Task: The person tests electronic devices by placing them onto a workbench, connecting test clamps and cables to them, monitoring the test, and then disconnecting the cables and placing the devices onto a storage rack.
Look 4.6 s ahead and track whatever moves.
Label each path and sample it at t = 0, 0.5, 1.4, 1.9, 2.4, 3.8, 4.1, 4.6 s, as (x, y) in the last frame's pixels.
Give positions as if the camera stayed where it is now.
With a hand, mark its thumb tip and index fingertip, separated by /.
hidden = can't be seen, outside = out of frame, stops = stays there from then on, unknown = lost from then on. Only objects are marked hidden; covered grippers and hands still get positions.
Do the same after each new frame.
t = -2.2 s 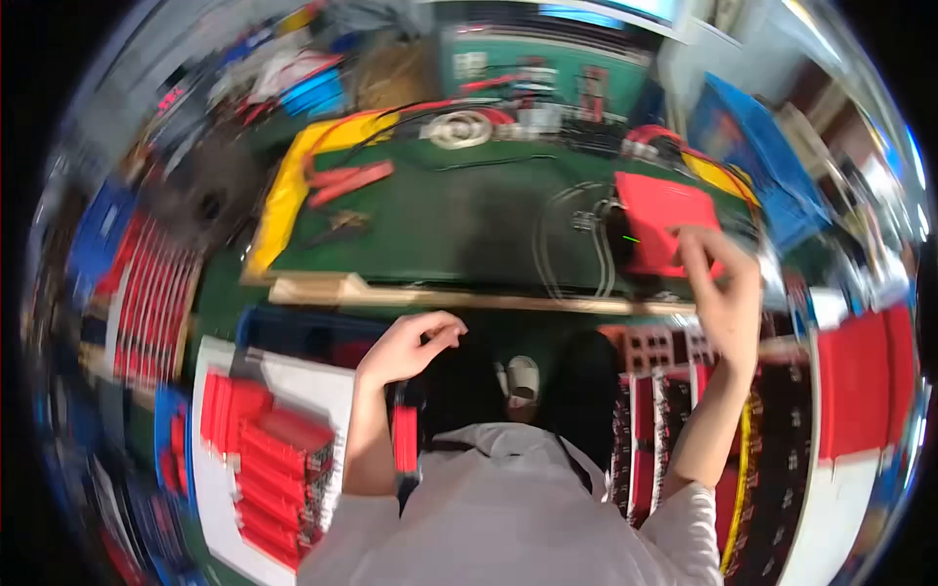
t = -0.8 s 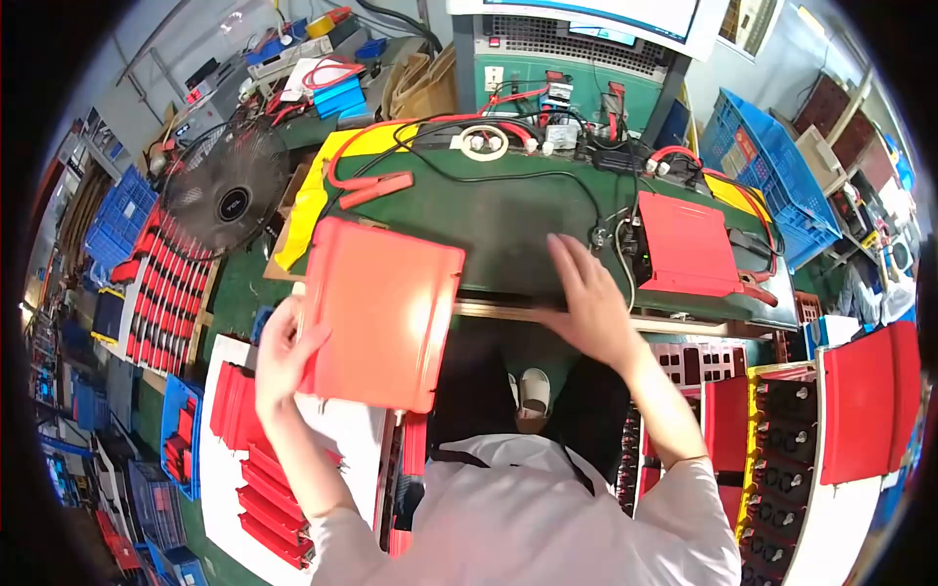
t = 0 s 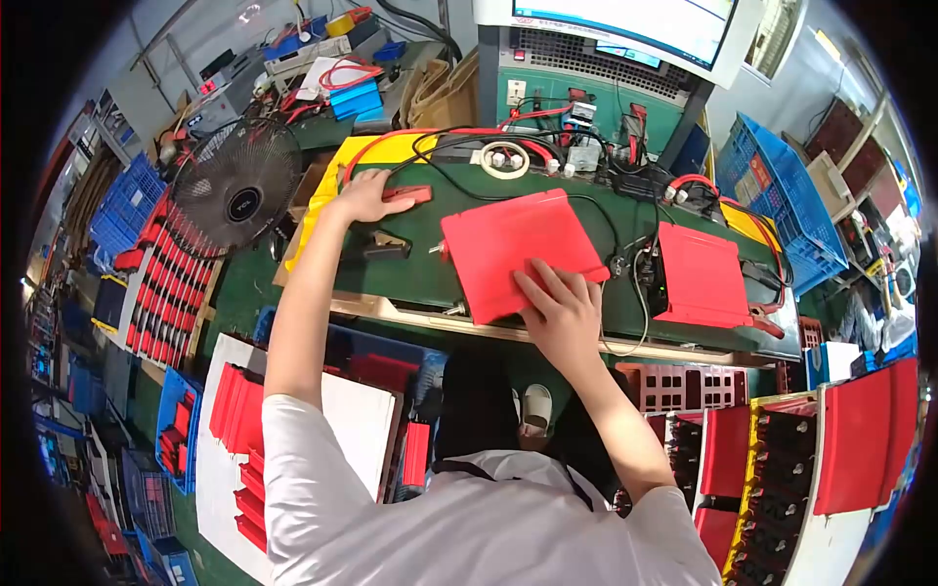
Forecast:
red power inverter: (523, 253) (513, 228) stops
red test clamp: (399, 195) (397, 200) (416, 188) stops
black test clamp: (385, 246) (385, 246) (383, 255) (404, 251) (417, 252) (379, 219) (386, 215) (386, 215)
black power plug with cord: (619, 265) hidden hidden (620, 265) (625, 253) (553, 253) stops
left hand: (408, 203)/(386, 172) (381, 211)/(379, 190) (370, 244)/(363, 223) (384, 237)/(369, 239) (401, 233)/(388, 237) (351, 196)/(358, 189) (362, 196)/(357, 185) (636, 258)/(636, 249)
right hand: (527, 305)/(521, 275) (552, 261)/(565, 244) (586, 266)/(584, 263) (614, 275)/(630, 250) (613, 262)/(624, 240) (555, 266)/(567, 245) (644, 283)/(648, 270) (695, 301)/(692, 290)

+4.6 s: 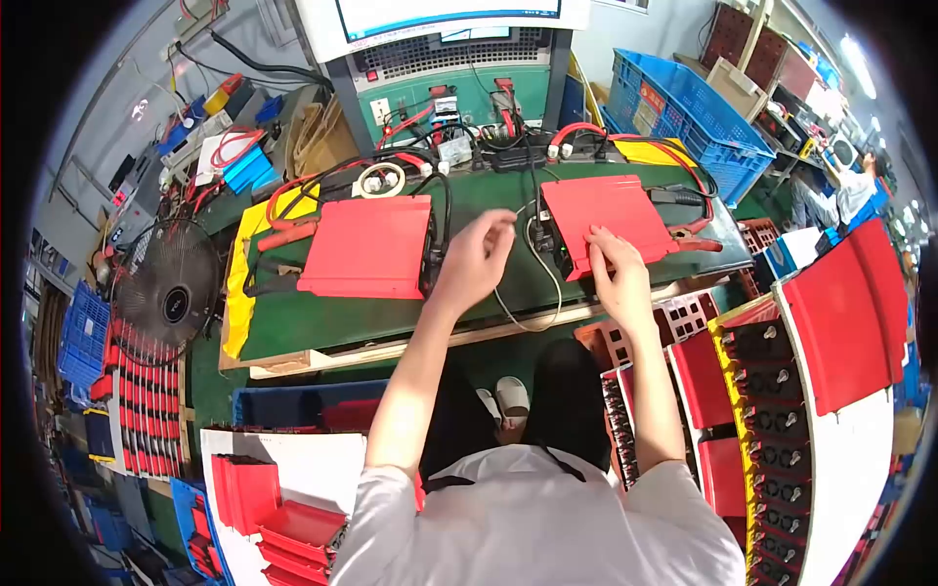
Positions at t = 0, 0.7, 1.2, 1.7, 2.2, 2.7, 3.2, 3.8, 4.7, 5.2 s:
gray USB cable: (525, 319) (519, 318) (488, 322) (520, 294) (524, 286) (516, 318) stops
left hand: (514, 231)/(514, 222) (527, 206)/(529, 212) (451, 257)/(447, 249) (380, 274)/(386, 264) stops
right hand: (598, 249)/(592, 239) (597, 249)/(592, 239) (479, 260)/(481, 250) (435, 274)/(438, 265) (428, 272)/(439, 272) (590, 122)/(593, 137) (596, 157)/(603, 169) stops

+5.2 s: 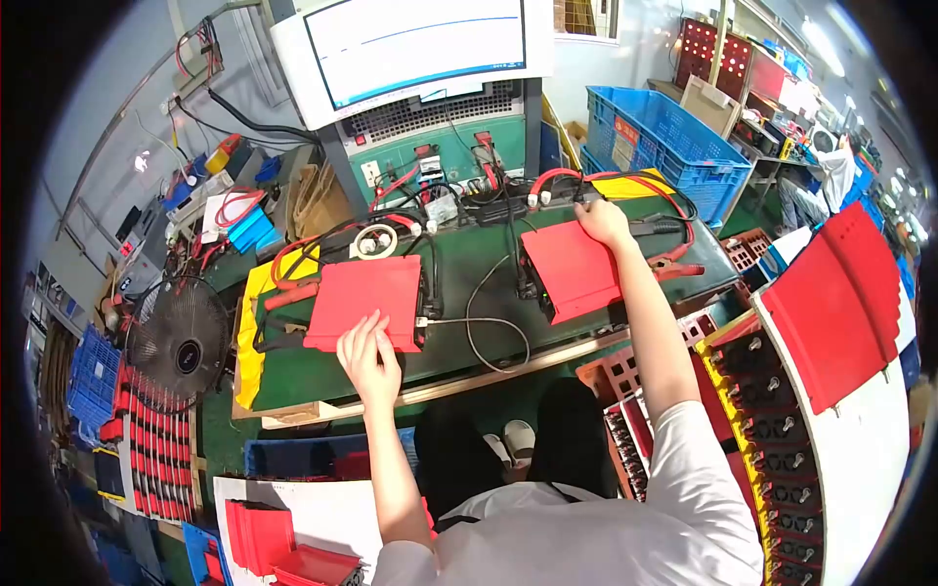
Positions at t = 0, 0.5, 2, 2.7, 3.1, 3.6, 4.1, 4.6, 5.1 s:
left hand: (382, 332)/(384, 321) (380, 332)/(384, 321) (380, 334)/(384, 322) (381, 333)/(384, 321) (382, 334)/(385, 322) (382, 334)/(385, 321) (374, 317)/(380, 315) (406, 191)/(402, 202) (388, 215)/(389, 217)
right hand: (574, 204)/(581, 215) (574, 206)/(581, 216) (574, 206)/(583, 217) (573, 206)/(582, 217) (573, 206)/(582, 219) (574, 206)/(583, 218) (574, 206)/(583, 220) (574, 206)/(582, 219) (569, 176)/(574, 181)

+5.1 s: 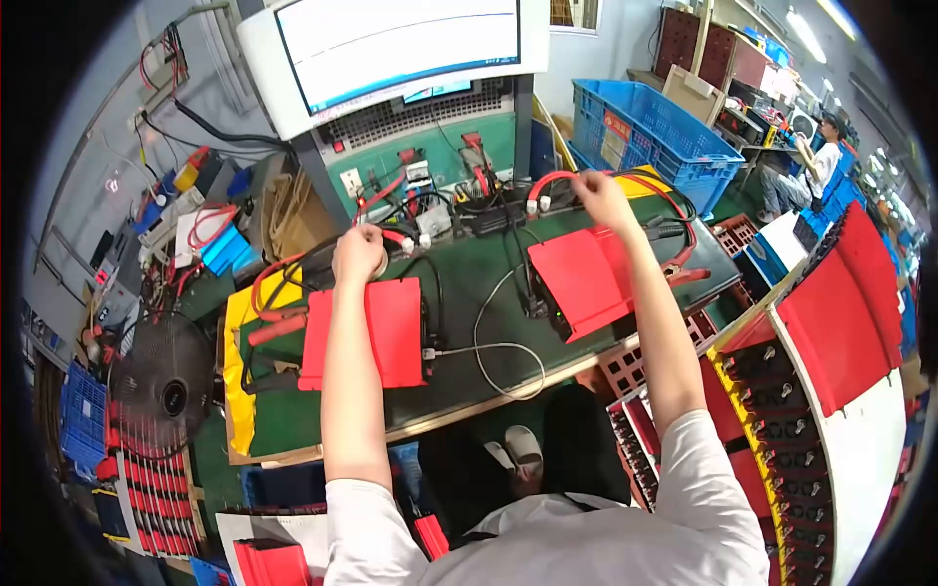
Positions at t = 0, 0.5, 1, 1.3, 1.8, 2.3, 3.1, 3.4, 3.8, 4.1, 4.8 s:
left hand: (376, 231)/(377, 233) (373, 247)/(369, 243) (357, 245)/(357, 243) (359, 243)/(356, 244) (361, 240)/(361, 243) (367, 241)/(365, 244) (368, 237)/(368, 239) (369, 237)/(369, 240) (374, 255)/(360, 241) (375, 254)/(358, 242) (387, 273)/(353, 244)
right hand: (573, 182)/(577, 186) (521, 206)/(514, 198) (513, 233)/(505, 196) (517, 231)/(514, 202) (523, 225)/(519, 201) (515, 231)/(508, 205) (521, 213)/(505, 195) (528, 196)/(527, 195) (530, 204)/(545, 201) stops

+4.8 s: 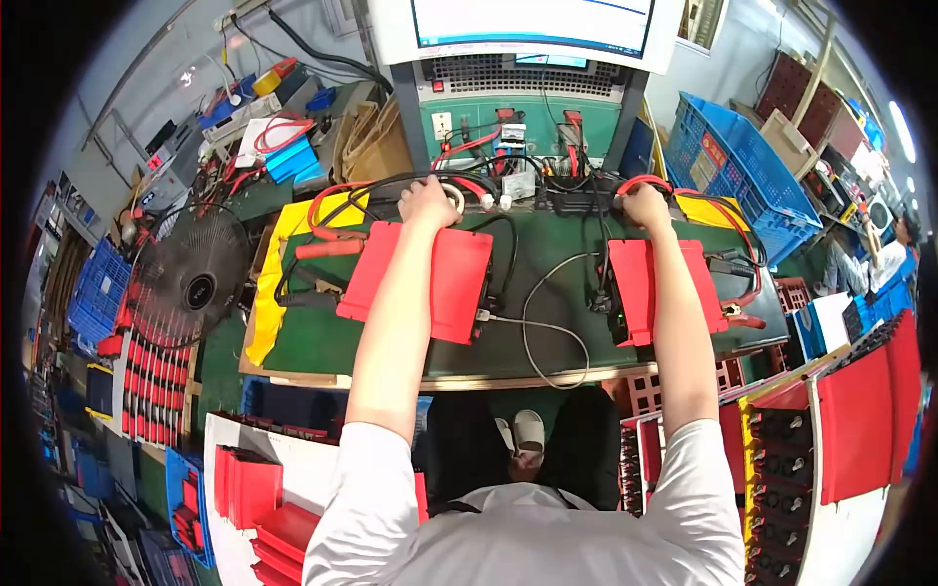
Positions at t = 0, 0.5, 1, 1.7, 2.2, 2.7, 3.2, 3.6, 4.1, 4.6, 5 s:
roll of masking tape: (446, 202) (442, 165) (394, 140) (406, 149) (423, 164) (421, 162) (413, 163) (429, 171) (424, 163) (427, 172) (420, 169)
left hand: (459, 222)/(430, 184) (458, 156)/(422, 143) (359, 140)/(400, 135) (362, 137)/(412, 121) (397, 133)/(429, 130) (392, 134)/(424, 129) (385, 138)/(419, 133) (403, 151)/(440, 154) (400, 148)/(437, 149) (403, 146)/(431, 144) (395, 146)/(427, 146)

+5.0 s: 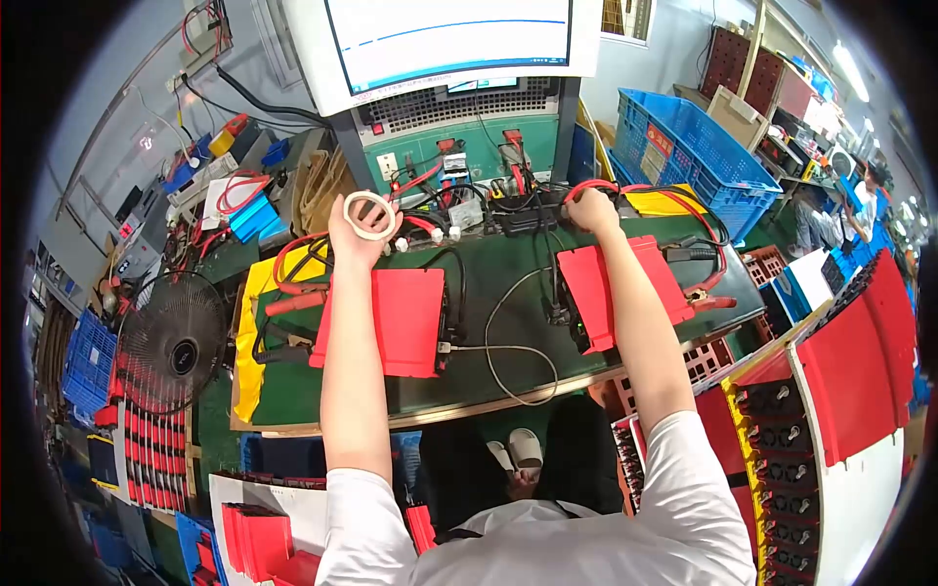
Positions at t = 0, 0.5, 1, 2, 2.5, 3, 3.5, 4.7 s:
roll of masking tape: (368, 215) (369, 221) (368, 217) (369, 218) (394, 246) (397, 245) stops
left hand: (341, 196)/(371, 192) (341, 195)/(371, 191) (338, 197)/(372, 191) (348, 187)/(374, 191) (417, 262)/(380, 214) (416, 265)/(382, 226) (413, 257)/(390, 230) (408, 256)/(378, 224)

